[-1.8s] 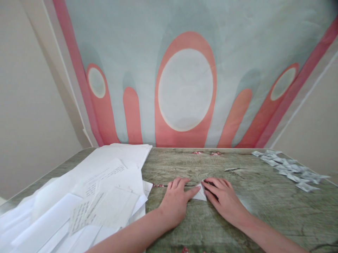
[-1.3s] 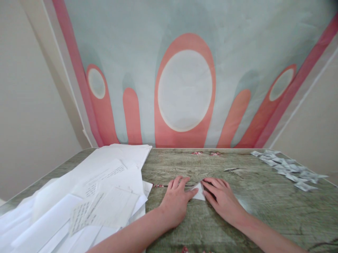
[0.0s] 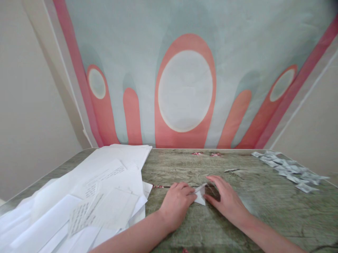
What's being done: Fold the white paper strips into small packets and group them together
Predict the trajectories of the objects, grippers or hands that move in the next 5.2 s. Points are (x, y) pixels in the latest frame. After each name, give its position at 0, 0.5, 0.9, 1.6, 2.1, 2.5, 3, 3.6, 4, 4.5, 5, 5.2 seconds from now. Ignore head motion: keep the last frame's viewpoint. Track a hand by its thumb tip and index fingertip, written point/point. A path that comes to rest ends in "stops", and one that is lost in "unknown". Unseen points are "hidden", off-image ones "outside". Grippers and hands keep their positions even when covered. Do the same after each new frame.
small folded white paper: (200, 195) (200, 196) (200, 196) (200, 196) (203, 197) (202, 202) (203, 210) (203, 203) (203, 201) (203, 199) (205, 192) (205, 190)
left hand: (195, 202)/(198, 202) (193, 203)/(199, 201) (191, 203)/(200, 197) (191, 204)/(201, 201) (194, 211)/(203, 201) (195, 204)/(199, 201) (194, 208)/(190, 202) (198, 200)/(199, 203) (201, 203)/(201, 205) (198, 199)/(198, 201) (195, 191)/(195, 194) (194, 191)/(195, 192)
right hand: (208, 194)/(207, 182) (207, 195)/(204, 185) (206, 196)/(207, 191) (206, 195)/(202, 194) (208, 190)/(205, 187) (208, 198)/(210, 196) (211, 206)/(213, 204) (207, 199)/(207, 204) (206, 203)/(203, 207) (207, 201)/(206, 205) (214, 189)/(209, 189) (215, 188)/(210, 188)

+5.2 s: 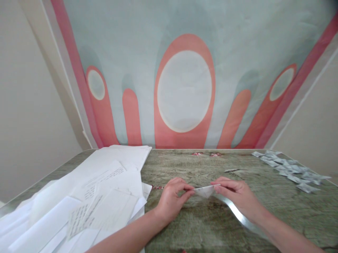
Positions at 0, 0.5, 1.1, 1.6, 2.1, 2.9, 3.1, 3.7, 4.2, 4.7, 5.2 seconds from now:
small folded white paper: (205, 190) (202, 197) (202, 195) (203, 197) (201, 194) (200, 192) (200, 192) (199, 193) (199, 195) (202, 197) (198, 194)
left hand: (193, 192)/(194, 193) (185, 190)/(189, 184) (200, 213)/(205, 204) (198, 211)/(205, 205) (200, 210)/(204, 207) (199, 214)/(204, 207) (198, 212)/(204, 205) (200, 231)/(200, 217) (200, 228)/(199, 216) (201, 232)/(201, 221) (199, 215)/(193, 198)
right hand: (214, 188)/(210, 188) (214, 215)/(204, 215) (203, 215)/(202, 215) (208, 216)/(205, 218) (207, 212)/(204, 217) (203, 208)/(204, 211) (202, 209)/(204, 213) (203, 208)/(203, 211) (203, 206)/(203, 210) (208, 200)/(201, 197) (207, 204)/(200, 202)

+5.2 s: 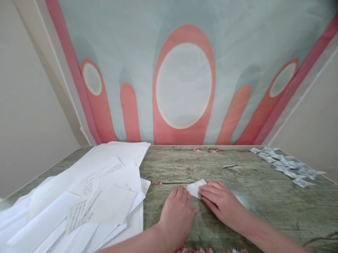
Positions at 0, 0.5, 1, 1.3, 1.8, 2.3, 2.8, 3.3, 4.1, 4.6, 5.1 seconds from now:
left hand: (197, 209)/(191, 193) (192, 198)/(187, 184) (190, 196)/(192, 190) (188, 198)/(194, 191) (193, 202)/(197, 192) (192, 207)/(199, 197) (196, 213)/(201, 200) (202, 212)/(203, 200) (201, 211)/(203, 199) (201, 211)/(203, 200) (200, 209)/(201, 203)
right hand: (204, 199)/(198, 197) (209, 202)/(199, 199) (209, 201)/(202, 200) (208, 200)/(202, 202) (205, 196)/(204, 200) (204, 194)/(204, 198) (205, 194)/(204, 195) (204, 191)/(203, 193) (204, 193)/(199, 184) (206, 191)/(202, 187) (202, 197)/(203, 197)

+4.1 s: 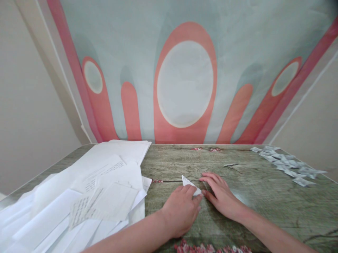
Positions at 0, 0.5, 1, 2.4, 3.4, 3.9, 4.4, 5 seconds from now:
small folded white paper: (191, 186) (191, 185) (191, 184) (193, 194) (196, 183) (192, 188) stops
left hand: (202, 208)/(204, 197) (202, 208)/(204, 198) (200, 206)/(201, 201) (185, 186)/(184, 184) (185, 174)/(190, 182) (186, 176)/(187, 183) (188, 177)/(187, 177) (189, 179)/(185, 175)
right hand: (204, 191)/(200, 182) (207, 189)/(202, 185) (203, 195)/(204, 194) (204, 193)/(204, 193) (209, 184)/(208, 183) (205, 195)/(202, 190) (203, 202)/(198, 191) (202, 205)/(199, 202)

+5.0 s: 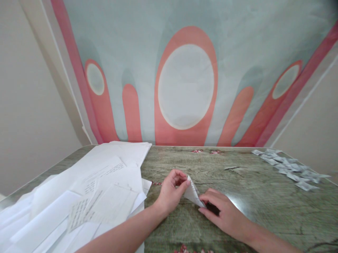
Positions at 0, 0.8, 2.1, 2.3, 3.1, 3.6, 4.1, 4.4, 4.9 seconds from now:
small folded white paper: (192, 193) (196, 193) (199, 197) (199, 197) (197, 194) stops
left hand: (190, 182)/(185, 178) (194, 191)/(195, 180) (200, 209)/(203, 192) (200, 209)/(202, 193) (202, 210)/(201, 193) (197, 205)/(197, 187) (194, 200)/(195, 195) (193, 198)/(194, 197) (192, 202)/(194, 195)
right hand: (203, 209)/(200, 206) (197, 208)/(198, 205) (217, 203)/(205, 207) (216, 200)/(203, 199) (209, 203)/(199, 202) (210, 202)/(199, 202) (208, 198)/(200, 196) (207, 198)/(201, 195) (208, 197)/(196, 190)

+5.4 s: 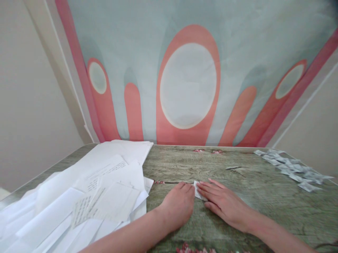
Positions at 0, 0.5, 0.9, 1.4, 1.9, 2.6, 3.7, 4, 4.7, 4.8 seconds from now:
left hand: (193, 204)/(195, 196) (193, 205)/(195, 194) (196, 210)/(199, 196) (197, 209)/(200, 197) (194, 208)/(198, 194) (198, 198)/(202, 185) (195, 194)/(193, 194) (193, 192)/(191, 192) stops
right hand: (206, 206)/(195, 191) (214, 226)/(200, 192) (213, 224)/(199, 191) (208, 216)/(196, 188) (211, 219)/(199, 188) (212, 208)/(201, 186) (208, 191)/(205, 194) (206, 192)/(206, 193) (207, 190)/(207, 195) (206, 189)/(208, 195)

